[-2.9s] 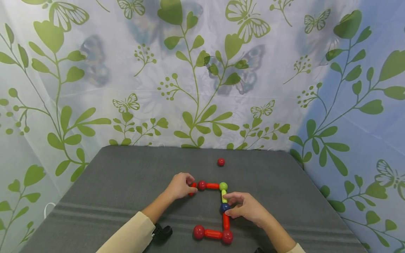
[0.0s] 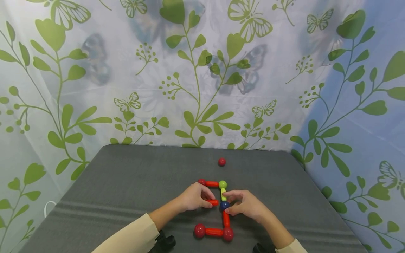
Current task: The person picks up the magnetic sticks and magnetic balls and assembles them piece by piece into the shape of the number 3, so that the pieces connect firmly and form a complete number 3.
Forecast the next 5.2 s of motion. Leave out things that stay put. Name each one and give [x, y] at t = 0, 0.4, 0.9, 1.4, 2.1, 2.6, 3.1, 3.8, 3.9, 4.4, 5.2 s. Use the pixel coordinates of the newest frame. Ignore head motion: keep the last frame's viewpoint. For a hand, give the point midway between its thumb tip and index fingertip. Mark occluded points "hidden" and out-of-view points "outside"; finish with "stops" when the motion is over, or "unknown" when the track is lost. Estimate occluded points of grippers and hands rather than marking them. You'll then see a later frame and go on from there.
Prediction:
red magnetic ball: [221, 162] [221, 162] [221, 162] [221, 162] [221, 162] [223, 162] [222, 161] [223, 165] [223, 166] [220, 165] [210, 178]
left hand: [216, 205] [217, 206] [218, 202] [222, 174] [223, 162] [224, 161] [225, 160] [228, 166] [228, 167] [225, 167] [215, 181]

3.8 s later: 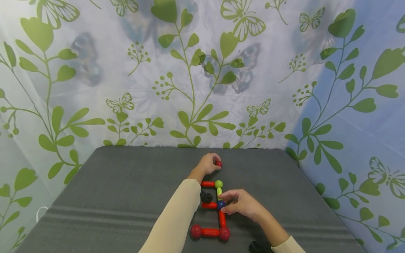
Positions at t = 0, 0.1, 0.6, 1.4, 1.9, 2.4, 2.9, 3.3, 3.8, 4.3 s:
red magnetic ball: [218, 164] [218, 166] [215, 165] [206, 179] [198, 190] [196, 198] [195, 203] [196, 205] [196, 205] hidden
left hand: [223, 165] [223, 166] [221, 166] [211, 180] [203, 191] [200, 200] [199, 205] stops

